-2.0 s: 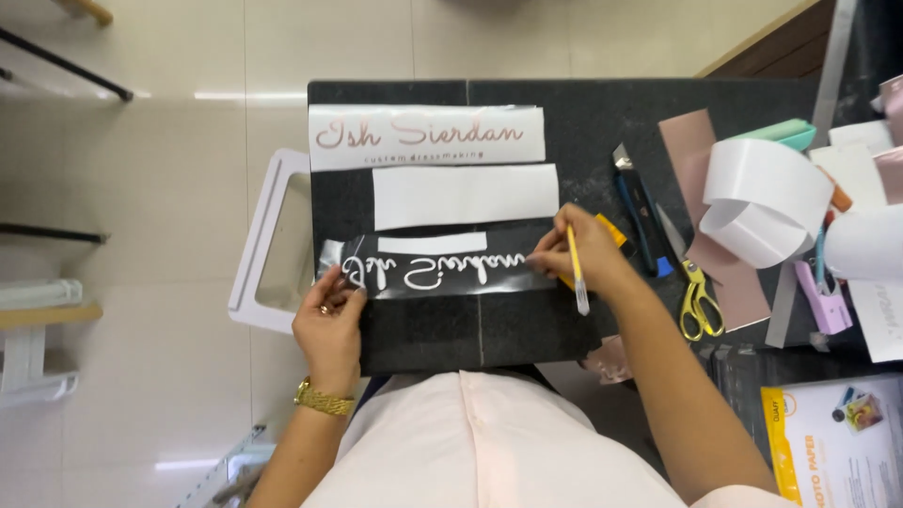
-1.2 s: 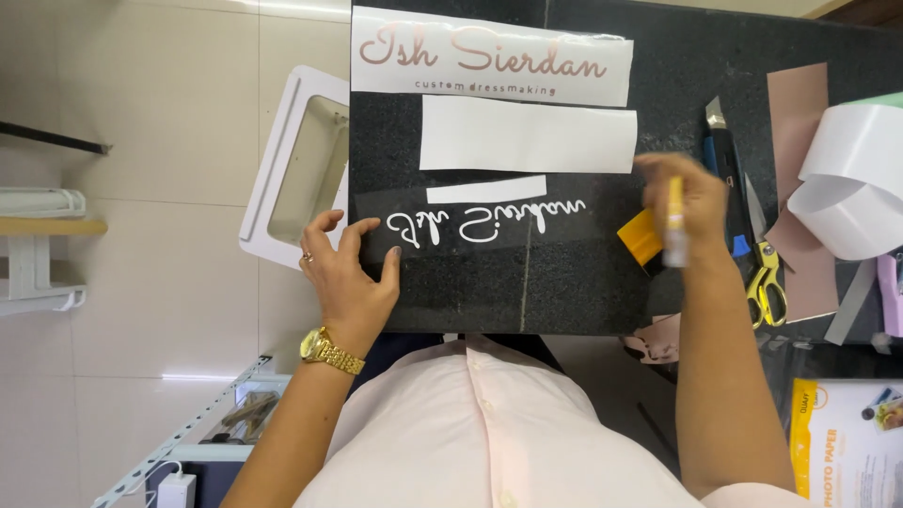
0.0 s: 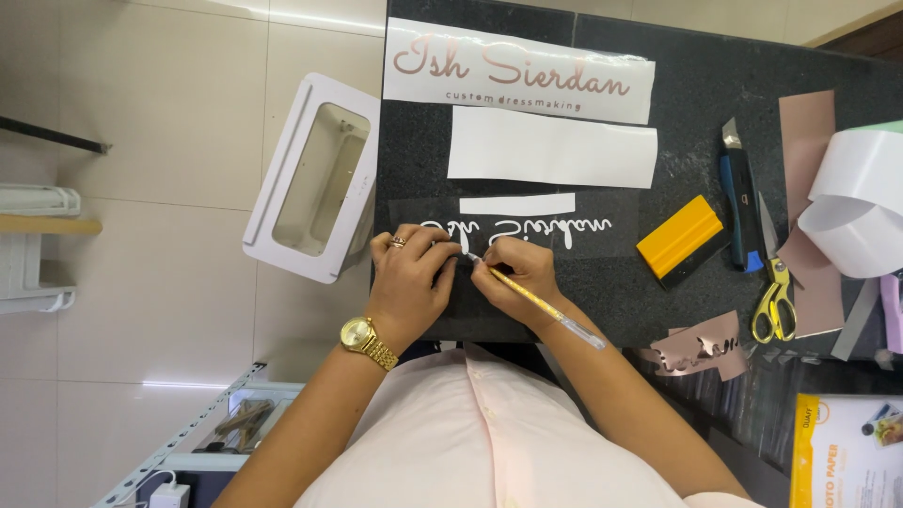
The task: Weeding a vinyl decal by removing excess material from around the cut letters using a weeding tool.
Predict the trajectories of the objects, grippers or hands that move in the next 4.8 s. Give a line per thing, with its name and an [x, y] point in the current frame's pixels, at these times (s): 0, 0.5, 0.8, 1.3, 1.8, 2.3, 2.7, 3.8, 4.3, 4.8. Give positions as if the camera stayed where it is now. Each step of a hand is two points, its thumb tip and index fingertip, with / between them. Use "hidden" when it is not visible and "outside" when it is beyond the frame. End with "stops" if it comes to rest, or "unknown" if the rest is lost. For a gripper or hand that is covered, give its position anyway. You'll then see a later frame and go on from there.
yellow weeding pen: [536, 301] [533, 303] [521, 318] [527, 311] [520, 322] [510, 326] [524, 312] [518, 312] [524, 302] [523, 302]

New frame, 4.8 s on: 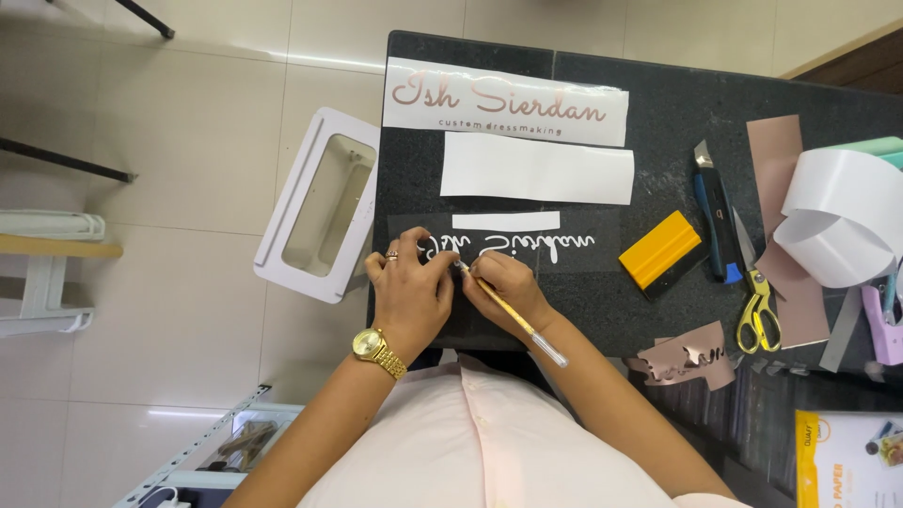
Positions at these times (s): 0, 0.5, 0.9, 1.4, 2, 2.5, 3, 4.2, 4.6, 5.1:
clear decal sheet with white lettering: [504, 244] [506, 243] [506, 247] [497, 259] [512, 252] [511, 259] [530, 274] [490, 259] stops
yellow weeding pen: [512, 313] [521, 297] [541, 266] [590, 242] [526, 263] [614, 332] [548, 311] [766, 392] [663, 360] [603, 334]
left hand: [442, 272]/[452, 260] [439, 272]/[454, 252] [440, 277]/[461, 246] [439, 279]/[460, 245] [442, 277]/[464, 238] [443, 282]/[462, 235] [467, 298]/[484, 266] [419, 277]/[437, 267] [526, 276]/[539, 262] [536, 278]/[539, 257]
right hand: [465, 273]/[475, 283] [471, 263]/[476, 262] [475, 250]/[482, 247] [551, 214]/[536, 201] [465, 239]/[483, 234] [564, 284]/[573, 281] [488, 271]/[512, 267] [737, 352]/[751, 375] [619, 302]/[619, 291] [541, 284]/[549, 295]

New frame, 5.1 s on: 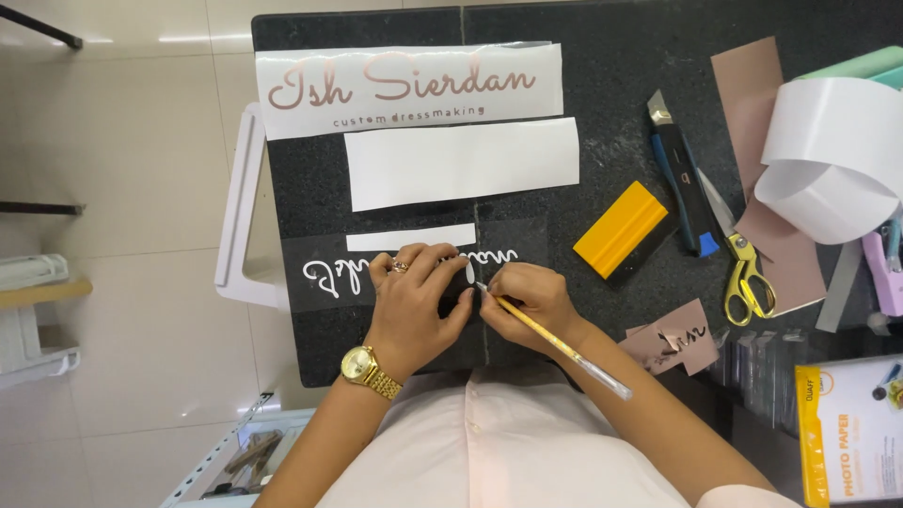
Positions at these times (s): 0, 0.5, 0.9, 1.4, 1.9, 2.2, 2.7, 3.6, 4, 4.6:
yellow weeding pen: [553, 340] [543, 345] [539, 350] [533, 354] [541, 335] [554, 304] [612, 240] [537, 331] [524, 345] [530, 341]
left hand: [470, 287]/[470, 262] [464, 283]/[456, 274] [468, 283]/[462, 265] [466, 284]/[470, 278] [459, 287]/[465, 277] [459, 288]/[465, 264] [456, 289]/[459, 244] stops
right hand: [479, 290]/[488, 302] [478, 290]/[491, 307] [478, 292]/[494, 309] [475, 291]/[491, 311] [471, 288]/[485, 299] [487, 273]/[491, 268] [564, 228]/[565, 210] [474, 280]/[488, 296] stops

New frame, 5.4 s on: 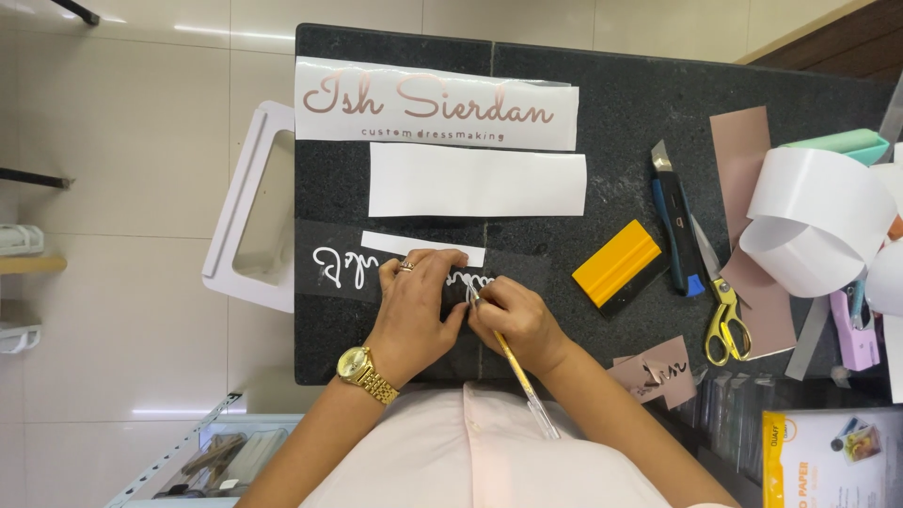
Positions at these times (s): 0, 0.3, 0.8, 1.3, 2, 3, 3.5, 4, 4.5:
clear decal sheet with white lettering: [419, 275] [420, 275] [418, 275] [419, 276] [420, 276] [419, 280] [429, 286] [434, 292] [435, 291]
yellow weeding pen: [514, 364] [519, 362] [522, 362] [518, 362] [520, 359] [591, 275] [622, 262] [645, 297] [522, 358]
left hand: [456, 307]/[466, 258] [455, 307]/[464, 257] [455, 308]/[464, 255] [454, 308]/[467, 266] [457, 308]/[465, 287] [460, 309]/[454, 268] [438, 300]/[455, 268] [449, 304]/[459, 259] [448, 304]/[456, 258]
right hand: [470, 303]/[484, 320] [475, 300]/[487, 317] [472, 299]/[487, 315] [473, 301]/[484, 317] [474, 300]/[487, 315] [544, 252]/[551, 256] [581, 228]/[579, 223] [566, 267]/[566, 263] [470, 305]/[478, 314]

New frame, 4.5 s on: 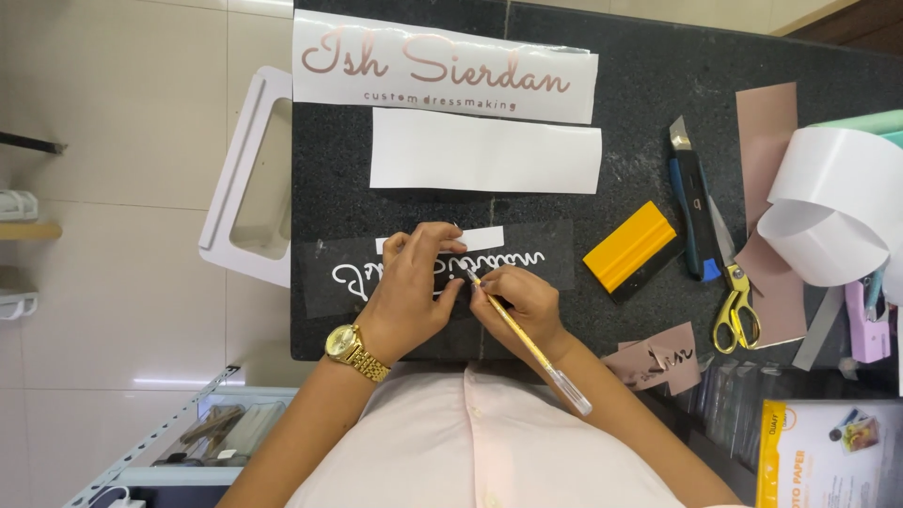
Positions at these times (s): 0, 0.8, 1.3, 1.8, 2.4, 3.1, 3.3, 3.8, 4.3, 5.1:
clear decal sheet with white lettering: [439, 268] [440, 269] [439, 269] [440, 270] [438, 270] [436, 269] [435, 271] [439, 272] [440, 270] [456, 255]
yellow weeding pen: [526, 340] [527, 337] [528, 332] [528, 330] [529, 329] [548, 308] [574, 282] [653, 306] [589, 308] [648, 394]
left hand: [451, 282]/[461, 234] [452, 282]/[464, 239] [457, 284]/[464, 257] [455, 286]/[457, 274] [456, 286]/[455, 276] [451, 287]/[456, 267] [451, 286]/[452, 262] [455, 292]/[465, 229] [417, 276]/[406, 216] [522, 382]/[574, 311]
right hand: [474, 284]/[482, 294] [471, 281]/[480, 293] [474, 285]/[483, 291] [474, 283]/[482, 289] [473, 284]/[479, 290] [480, 276]/[488, 275] [507, 260]/[516, 262] [583, 257]/[585, 245] [563, 282]/[568, 253] [580, 315]/[602, 322]

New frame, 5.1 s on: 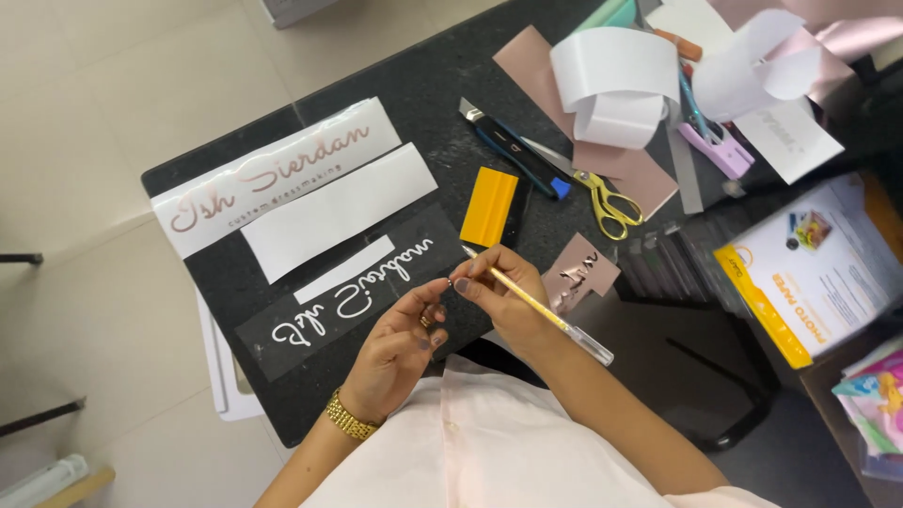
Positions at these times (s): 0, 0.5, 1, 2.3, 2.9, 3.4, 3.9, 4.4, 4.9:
clear decal sheet with white lettering: [353, 294] [353, 294] [353, 294] [345, 298] [365, 306] [367, 309] [363, 305] stops
yellow weeding pen: [538, 306] [546, 346] [608, 295] [656, 278] [600, 284] [602, 274] [641, 285] [546, 296] [518, 301]
left hand: [427, 354]/[445, 280] [463, 381]/[488, 303] [446, 350]/[463, 316] [263, 345]/[251, 317] [254, 340]/[274, 338] [288, 359]/[287, 346] [283, 354]/[270, 340] [276, 355]/[274, 341] [275, 367]/[274, 361]
right hand: [453, 280]/[472, 275] [499, 303]/[509, 301] [586, 266]/[595, 261] [598, 255]/[610, 242] [577, 266]/[580, 252] [590, 252]/[595, 240] [572, 256]/[593, 249] [519, 287]/[496, 270] [500, 291]/[469, 277]

